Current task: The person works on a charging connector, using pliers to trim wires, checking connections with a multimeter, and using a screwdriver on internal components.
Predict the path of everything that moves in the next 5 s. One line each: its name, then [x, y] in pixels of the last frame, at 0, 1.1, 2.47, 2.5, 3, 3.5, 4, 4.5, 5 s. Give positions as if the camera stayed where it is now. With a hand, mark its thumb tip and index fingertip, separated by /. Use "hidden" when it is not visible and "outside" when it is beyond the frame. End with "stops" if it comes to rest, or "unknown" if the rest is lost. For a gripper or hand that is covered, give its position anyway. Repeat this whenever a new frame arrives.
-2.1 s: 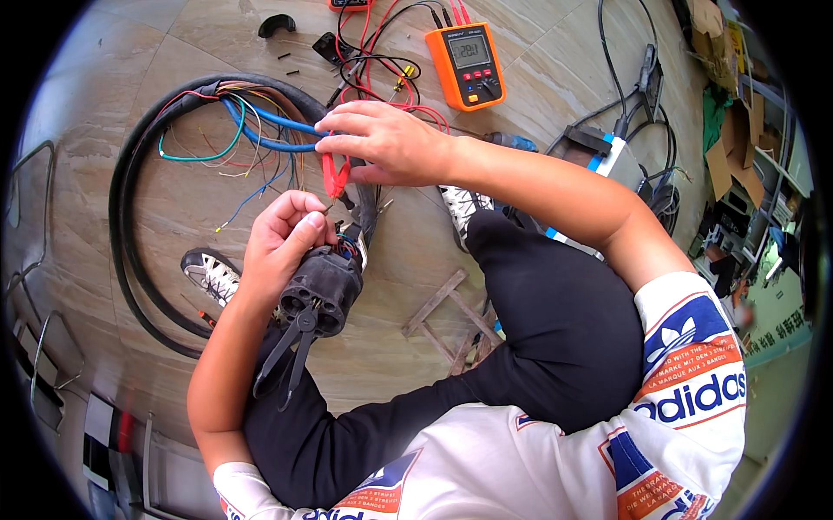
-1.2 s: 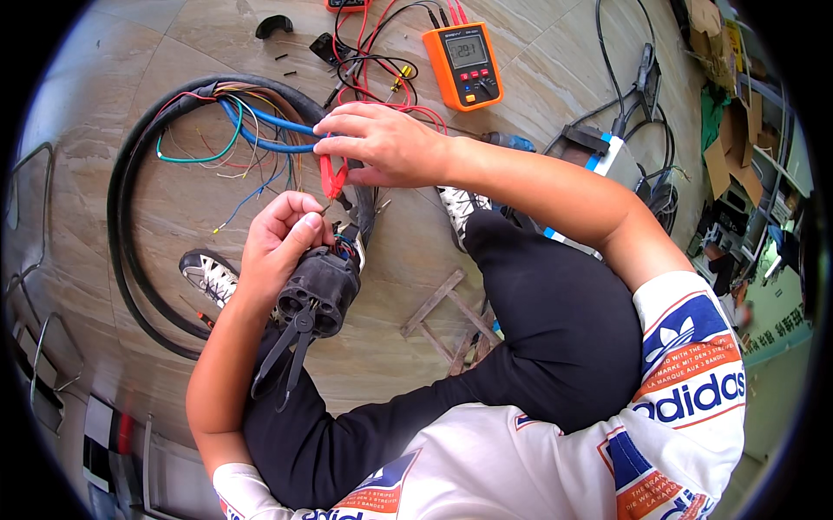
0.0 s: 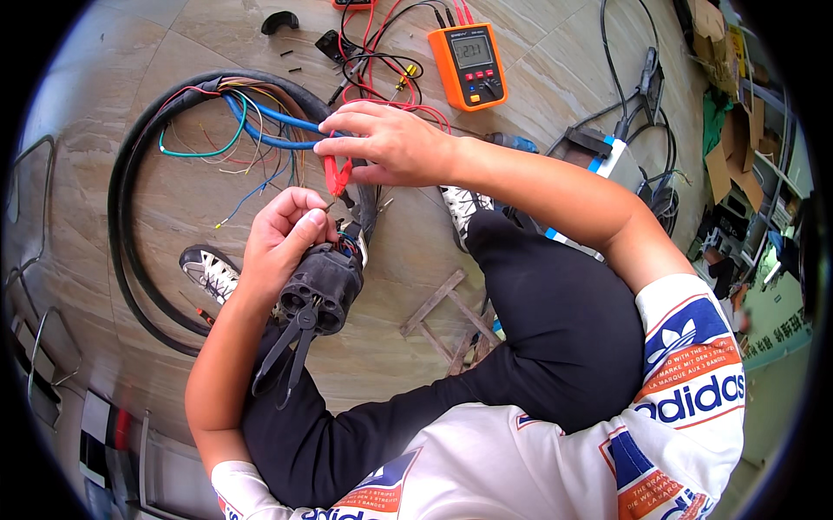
black and white charging connector: hidden [333, 277] [327, 259] [326, 259] [332, 295] [339, 289] [355, 276] [363, 277] [360, 284]
black plier-style test clip: [294, 341] [294, 341] [294, 341] [294, 341] [310, 358] [329, 349] [336, 362] [334, 361] [351, 352]
red plier-style test clip: [337, 177] [287, 64] stops
thin dark wire: hidden [324, 184] [234, 220] stops
right hand: [353, 175]/[321, 149] [324, 130]/[333, 119] [321, 235]/[317, 234] [319, 236]/[316, 238] [326, 285]/[318, 271] [341, 274]/[329, 263] [356, 256]/[329, 244] [367, 255]/[340, 246] [366, 265]/[338, 250]

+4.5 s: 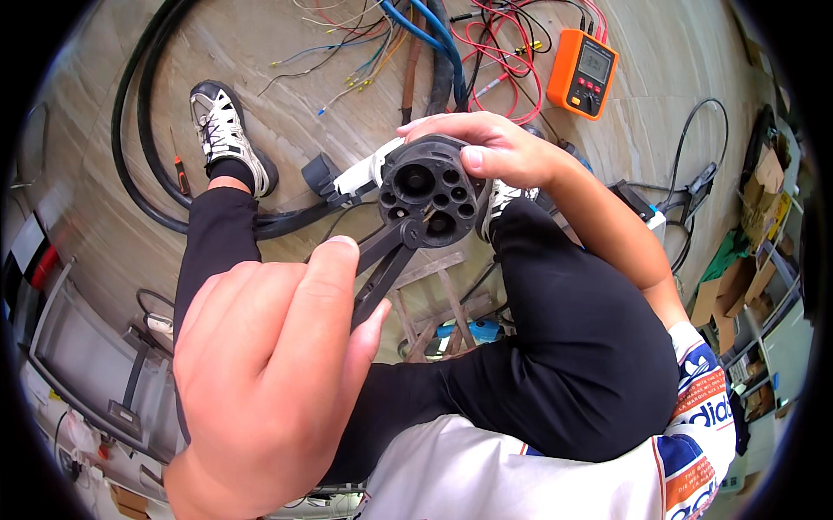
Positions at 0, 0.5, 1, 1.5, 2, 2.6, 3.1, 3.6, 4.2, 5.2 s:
black and white charging connector: [426, 188] [417, 195] [417, 199] [424, 182] [425, 193] [406, 197] [423, 257] [424, 271] [430, 271] [441, 204]
black plier-style test clip: [393, 253] [423, 251] [419, 255] [415, 260] [412, 264] [288, 223] [344, 250] [331, 254] [310, 267] [387, 260]
left hand: [341, 317]/[349, 243] [386, 319]/[399, 247] [423, 315]/[423, 274] [429, 299]/[419, 239] [373, 325]/[347, 279] [301, 264]/[280, 217] [360, 295]/[342, 249] [343, 291]/[336, 251] [325, 296]/[321, 259] [385, 323]/[386, 234]
right hand: [461, 161]/[408, 147] [450, 171]/[404, 150] [447, 185]/[407, 151] [452, 173]/[409, 146] [453, 168]/[405, 155] [403, 153]/[369, 165] [406, 239]/[393, 239] [405, 251]/[394, 244] [456, 334]/[407, 262] [457, 244]/[403, 165]

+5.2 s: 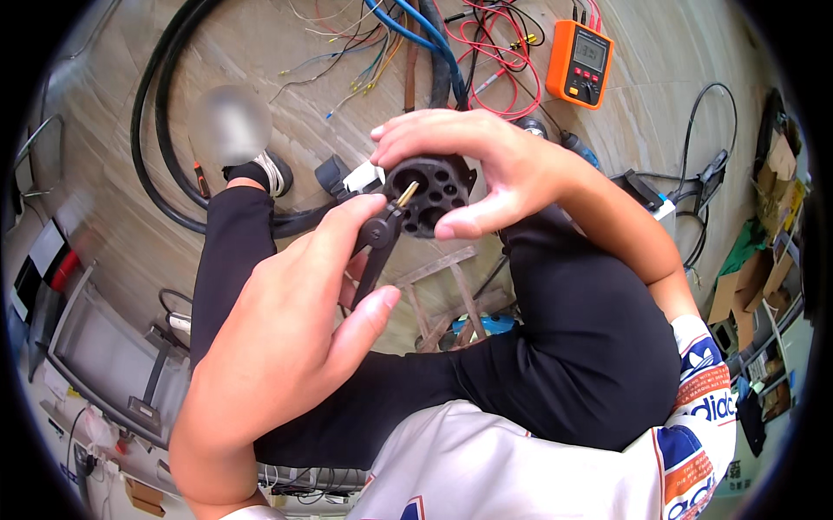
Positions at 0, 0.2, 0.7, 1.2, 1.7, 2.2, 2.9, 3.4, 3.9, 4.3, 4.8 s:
black and white charging connector: [427, 192] [416, 164] [426, 138] [452, 121] [380, 139] [393, 140] [386, 133] [407, 124] [385, 123] [370, 120] [372, 120]
black plier-style test clip: [376, 242] [374, 268] [338, 114] [399, 104] [423, 103] [438, 66] [418, 55] [424, 64] [402, 71] [384, 91] [386, 84]
orange and gray screwdriver: [200, 178] [200, 178] [200, 178] [200, 178] [202, 174] [203, 170] [277, 157] [374, 146] [368, 143] [345, 159] [330, 182]
left hand: [374, 298]/[373, 219] [385, 327]/[365, 284] [373, 129]/[362, 143] [408, 107]/[421, 82] [285, 86]/[300, 76] [213, 177]/[194, 175] [267, 144]/[280, 102] [350, 146]/[369, 47] [345, 147]/[366, 65] [324, 158]/[352, 74] [321, 153]/[356, 92]
right hand: [445, 229]/[391, 159] [438, 207]/[379, 129] [414, 172]/[393, 35] [413, 185]/[424, 13] [454, 134]/[398, 68] [488, 34]/[417, 60] [493, 2]/[391, 47] [494, 3]/[387, 52] [469, 20]/[377, 71] [416, 98]/[374, 87] [444, 56]/[378, 89]

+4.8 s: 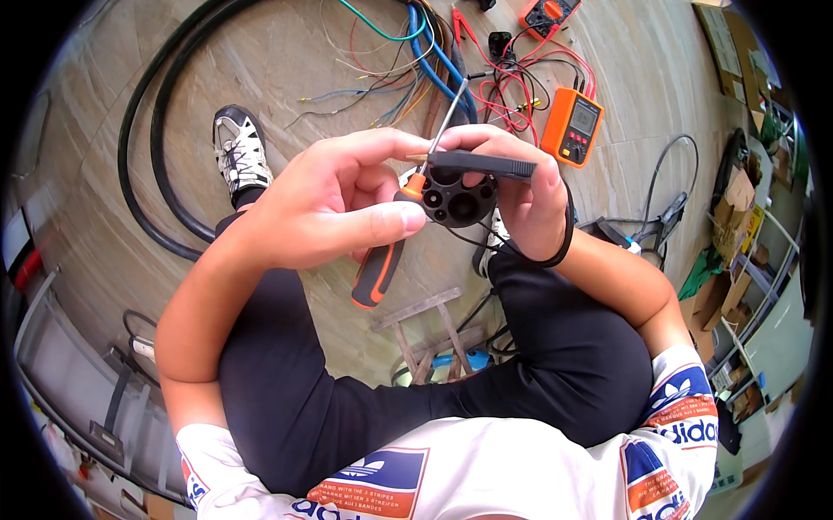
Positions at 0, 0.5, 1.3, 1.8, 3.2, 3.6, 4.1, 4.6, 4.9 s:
black and white charging connector: [458, 195] [460, 196] [458, 193] [452, 188] [451, 193] [444, 192] [453, 193] [461, 226] [461, 228]
black plier-style test clip: [476, 164] [475, 152] [466, 148] [457, 142] [449, 148] [453, 145] [423, 190] [414, 258] [427, 263]
orange and gray screwdriver: [389, 240] [398, 240] [403, 237] [378, 191] [330, 187] [336, 166] [301, 124] [348, 321] [366, 329]
left hand: [408, 220]/[432, 157] [436, 205]/[446, 160] [440, 206]/[437, 147] [383, 134]/[416, 114] [364, 185]/[386, 132] [395, 164]/[393, 99] [363, 127]/[397, 110] [428, 276]/[433, 247] [436, 278]/[447, 249]
right hand: [549, 164]/[452, 158] [529, 127]/[450, 159] [520, 122]/[439, 151] [517, 103]/[443, 161] [513, 124]/[450, 150] [462, 171]/[433, 151] [436, 245]/[446, 138] [469, 272]/[455, 165] [468, 273]/[454, 168]

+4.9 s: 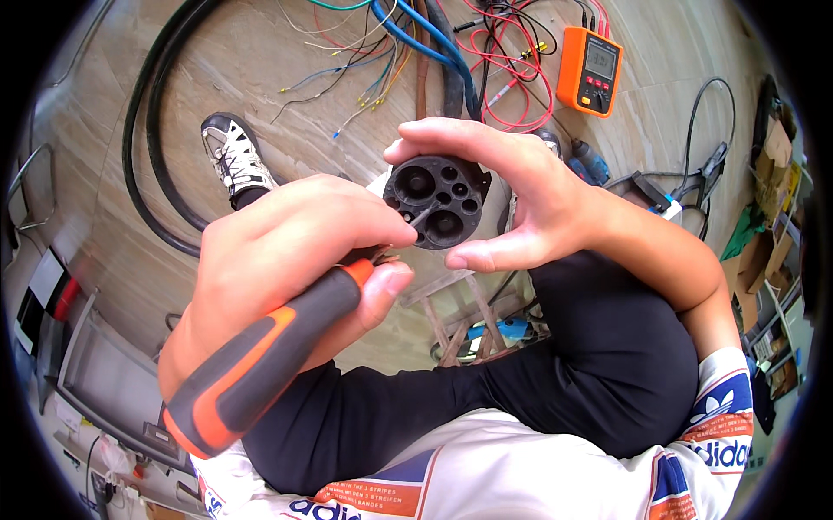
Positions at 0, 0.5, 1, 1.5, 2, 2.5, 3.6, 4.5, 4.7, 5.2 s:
black and white charging connector: [433, 200] [456, 189] [448, 189] [446, 186] [446, 184] [442, 181] [438, 187] [423, 224] [420, 232] [441, 244]
black plier-style test clip: [368, 255] [437, 224] [414, 210] [422, 210] [423, 205] [419, 202] [367, 219] [400, 283] stops
orange and gray screwdriver: [280, 344] [380, 332] [324, 291] [348, 306] [341, 313] [333, 305] [356, 292] [476, 366] stops
left hand: [386, 272]/[391, 234] [403, 241]/[430, 210] [389, 229]/[428, 192] [395, 227]/[421, 191] [393, 219]/[421, 185] [391, 219]/[419, 185] [373, 246]/[393, 177] [268, 99]/[274, 86] [269, 117]/[274, 106] [318, 145]/[321, 138]
right hand: [456, 254]/[408, 127] [453, 247]/[401, 124] [452, 240]/[403, 118] [451, 241]/[400, 114] [448, 235]/[400, 114] [444, 231]/[398, 110] [430, 225]/[409, 168] [470, 218]/[451, 218] [401, 191]/[437, 218] [358, 210]/[357, 202]

